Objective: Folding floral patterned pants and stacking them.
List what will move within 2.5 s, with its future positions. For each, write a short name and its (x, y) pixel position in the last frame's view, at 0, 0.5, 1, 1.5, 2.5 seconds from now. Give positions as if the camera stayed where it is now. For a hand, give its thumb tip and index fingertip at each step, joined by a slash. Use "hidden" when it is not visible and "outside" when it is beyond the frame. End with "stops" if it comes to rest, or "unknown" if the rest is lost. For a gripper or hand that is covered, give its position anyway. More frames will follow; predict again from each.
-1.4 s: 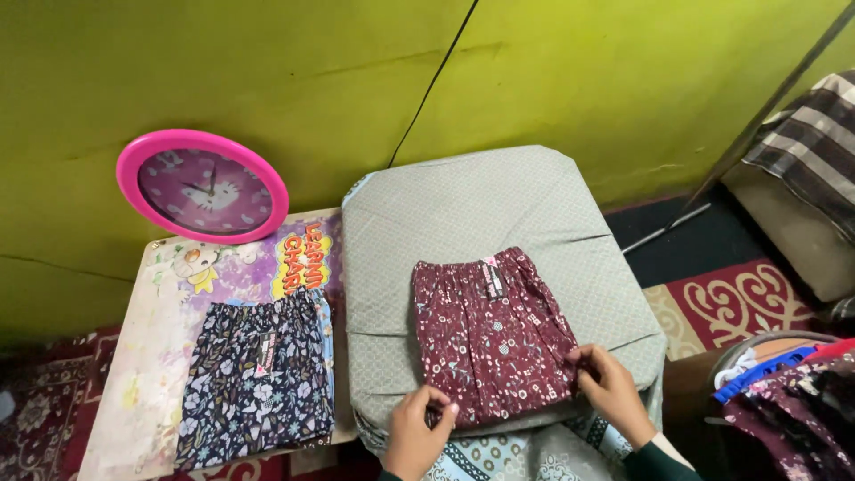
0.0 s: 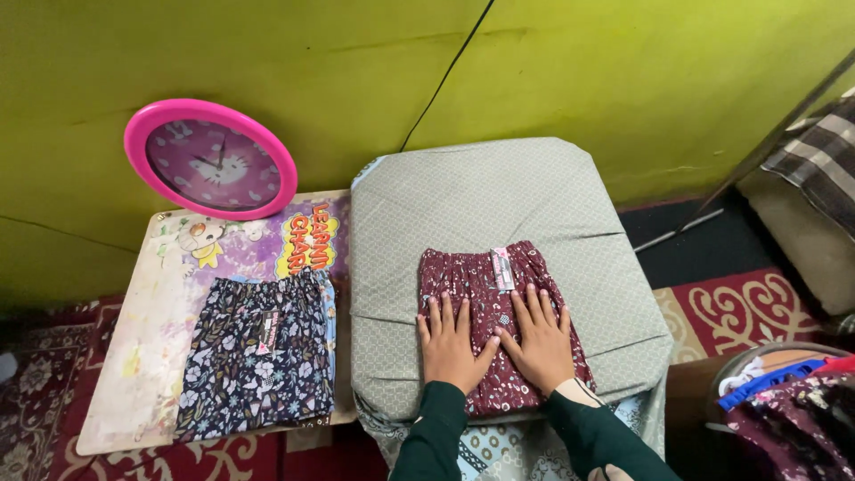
maroon floral pants: (497, 327) (497, 327) (497, 327) (488, 334) (355, 311)
left hand: (497, 337)/(465, 300) (484, 367)/(452, 322) (501, 404)/(464, 345) (458, 377)/(422, 354) (297, 332)/(289, 303)
right hand: (497, 331)/(513, 291) (520, 355)/(537, 313) (508, 386)/(527, 336) (521, 376)/(540, 333) (414, 324)/(403, 289)

